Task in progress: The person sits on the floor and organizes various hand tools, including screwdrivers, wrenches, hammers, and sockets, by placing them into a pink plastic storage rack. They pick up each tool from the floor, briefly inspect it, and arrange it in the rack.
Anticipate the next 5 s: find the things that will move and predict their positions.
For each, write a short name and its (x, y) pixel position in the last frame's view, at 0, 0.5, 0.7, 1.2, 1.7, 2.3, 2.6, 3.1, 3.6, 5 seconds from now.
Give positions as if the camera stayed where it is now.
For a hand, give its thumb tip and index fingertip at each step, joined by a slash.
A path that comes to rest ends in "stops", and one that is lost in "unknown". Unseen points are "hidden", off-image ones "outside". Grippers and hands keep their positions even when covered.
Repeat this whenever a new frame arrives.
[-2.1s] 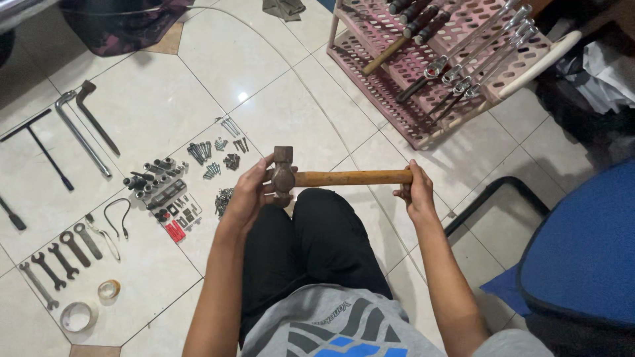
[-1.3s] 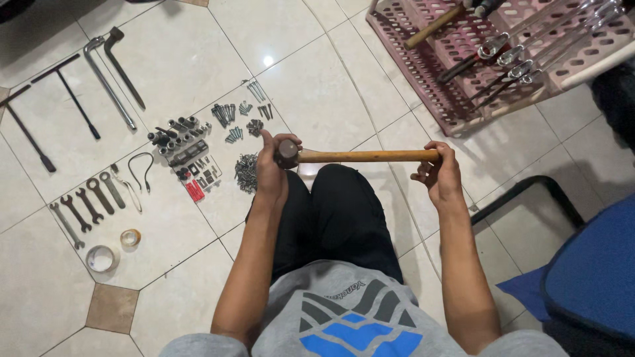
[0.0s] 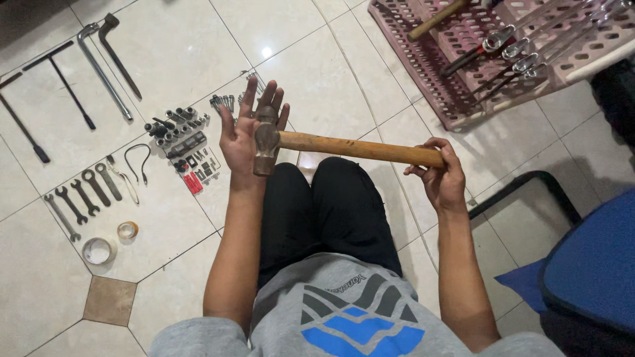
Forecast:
ball-peen hammer with wooden handle: (345, 148) (338, 148) (321, 150) (345, 141) (346, 144) (336, 119) (357, 80) outside outside outside
left hand: (218, 105)/(253, 78) (213, 123)/(245, 101) (202, 107)/(233, 88) (299, 64)/(326, 41) (352, 116)/(353, 97) (319, 56)/(347, 71) (341, 120)/(338, 114) (365, 29)/(369, 36) outside/(379, 9) (297, 180)/(304, 180)
right hand: (447, 148)/(430, 143) (441, 138)/(412, 137) (393, 168)/(388, 159) (335, 166)/(348, 175) (332, 180)/(342, 186) (341, 156)/(328, 154) (346, 100)/(339, 105) (386, 7)/(379, 15) outside (297, 173)/(292, 173)

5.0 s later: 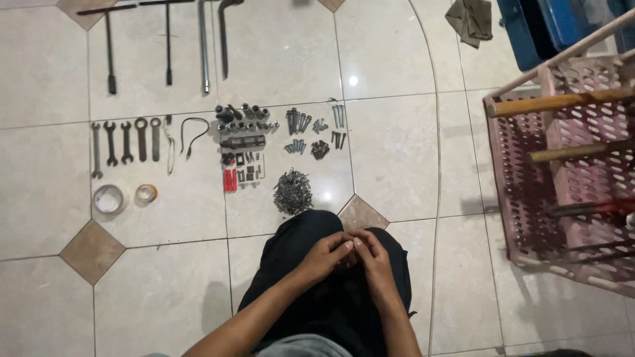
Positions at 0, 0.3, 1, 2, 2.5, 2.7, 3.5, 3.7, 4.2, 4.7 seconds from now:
dark L-shaped lug wrench: (223, 38) (223, 38) (223, 38) (234, 43) (232, 37) (236, 39) (263, 39) (307, 91) (373, 219) (391, 248)
left hand: (351, 244)/(356, 247) (332, 246)/(340, 253) (236, 81)/(237, 80) (241, 68)/(234, 71) (238, 72)/(235, 68) (240, 67)/(236, 65) (247, 28)/(262, 29) (296, 68)/(309, 65) (370, 206)/(377, 198) (394, 252)/(398, 236)
right hand: (356, 241)/(349, 235) (340, 250)/(335, 240) (273, 109)/(274, 106) (242, 75)/(248, 73) (233, 66)/(245, 66) (235, 64)/(247, 66) (274, 82)/(280, 84) (310, 138)/(316, 135) (365, 284)/(365, 272) (374, 311)/(371, 300)

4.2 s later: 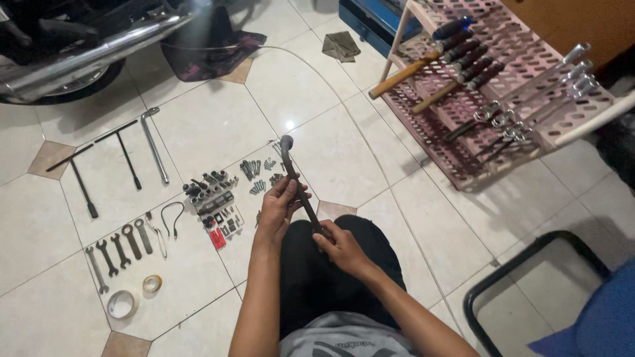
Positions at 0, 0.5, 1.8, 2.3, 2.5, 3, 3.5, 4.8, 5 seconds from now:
dark L-shaped lug wrench: (300, 190) (320, 203) (323, 196) (368, 198) (395, 197) (451, 163) (463, 166) (444, 151) (444, 151)
left hand: (293, 183)/(299, 177) (321, 202)/(323, 194) (321, 192)/(333, 185) (353, 198)/(356, 193) (376, 231)/(373, 221) (417, 188)/(419, 183) (435, 193)/(437, 182) (289, 214)/(290, 214) (247, 225)/(250, 224)
right hand: (315, 236)/(316, 232) (334, 254)/(331, 251) (319, 238)/(315, 243) (349, 234)/(345, 230) (374, 221)/(370, 220) (424, 183)/(419, 187) (446, 177)/(442, 182) (297, 218)/(295, 217) (264, 222)/(264, 222)

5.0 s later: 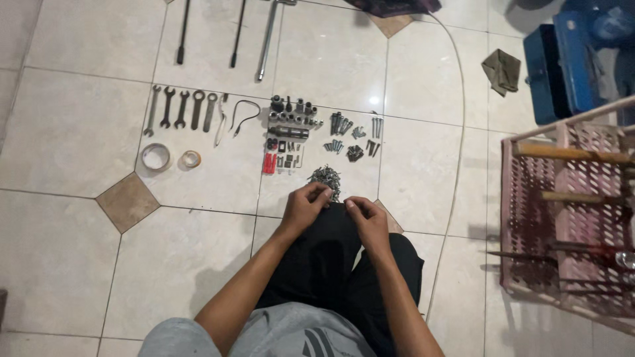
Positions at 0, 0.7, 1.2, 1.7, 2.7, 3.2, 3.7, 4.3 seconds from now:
chrome L-shaped socket wrench: (267, 38) (267, 38) (276, 40) (283, 38) (323, 119) (361, 207) (397, 222) (429, 243)
left hand: (330, 191)/(331, 190) (255, 83)/(254, 82) (270, 85)/(263, 77) (270, 97)/(267, 82) (318, 120)/(324, 112) (355, 207)/(364, 202) (407, 220)/(409, 206) (444, 239)/(453, 238)
right hand: (348, 202)/(345, 200) (279, 82)/(282, 83) (270, 72)/(280, 79) (280, 57)/(285, 66) (330, 174)/(331, 175) (367, 268)/(363, 263) (401, 275)/(375, 285) (408, 282)/(382, 300)

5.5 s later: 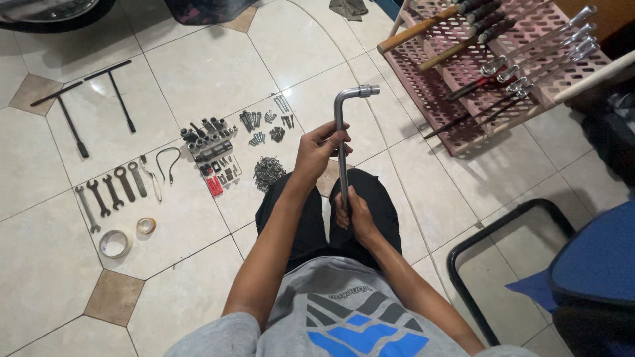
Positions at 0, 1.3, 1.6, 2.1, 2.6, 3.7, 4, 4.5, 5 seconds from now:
chrome L-shaped socket wrench: (341, 154) (339, 161) (368, 145) (392, 134) (392, 116) (418, 119) (415, 119) (417, 122) (420, 115)
left hand: (344, 132)/(348, 126) (334, 130)/(342, 125) (375, 131)/(376, 121) (367, 171)/(371, 181) (371, 143)/(370, 132) (395, 124)/(396, 122) (396, 127)/(396, 125) (392, 131)/(389, 125) (316, 151)/(318, 154)
right hand: (352, 186)/(339, 205) (346, 185)/(337, 186) (359, 187)/(355, 185) (380, 156)/(372, 156) (372, 136)/(370, 133) (411, 126)/(410, 123) (414, 124)/(411, 121) (410, 135)/(407, 134) (323, 157)/(321, 154)

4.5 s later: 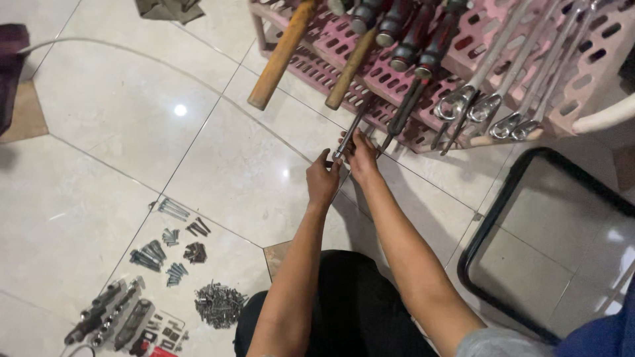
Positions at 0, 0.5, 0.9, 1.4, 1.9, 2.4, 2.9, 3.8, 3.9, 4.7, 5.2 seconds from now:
slim black T-handle socket wrench: outside outside outside outside outside outside outside outside outside outside (236, 340)
left hand: (337, 159)/(329, 148) (260, 299)/(264, 290) outside outside outside outside outside outside outside outside outside
right hand: (357, 131)/(352, 129) (273, 291)/(268, 279) outside outside outside outside outside outside outside outside (234, 348)/(220, 342)

